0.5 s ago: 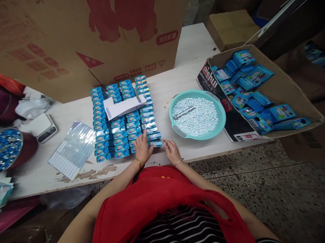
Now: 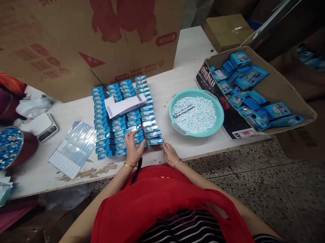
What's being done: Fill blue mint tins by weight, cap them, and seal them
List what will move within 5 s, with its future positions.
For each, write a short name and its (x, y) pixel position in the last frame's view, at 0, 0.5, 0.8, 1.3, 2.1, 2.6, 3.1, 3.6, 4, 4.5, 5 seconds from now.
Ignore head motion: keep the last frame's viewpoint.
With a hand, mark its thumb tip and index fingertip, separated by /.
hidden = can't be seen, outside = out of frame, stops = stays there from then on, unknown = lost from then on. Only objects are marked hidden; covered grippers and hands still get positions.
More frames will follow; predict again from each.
left hand: (145, 140)/(139, 132) (140, 145)/(135, 137) (140, 147)/(135, 139) (132, 149)/(129, 148) (133, 148)/(131, 147) (129, 150)/(127, 151) (131, 148)/(130, 149) (134, 148)/(133, 151) (135, 148)/(135, 149) (135, 148)/(133, 145) (130, 144)/(134, 141)
right hand: (166, 151)/(162, 140) (163, 151)/(163, 139) (161, 153)/(161, 142) (158, 142)/(162, 135) (161, 144)/(160, 142) (152, 144)/(149, 139) (148, 147)/(149, 142) (142, 147)/(145, 152) (145, 145)/(146, 147) (147, 146)/(147, 141) (142, 149)/(143, 153)

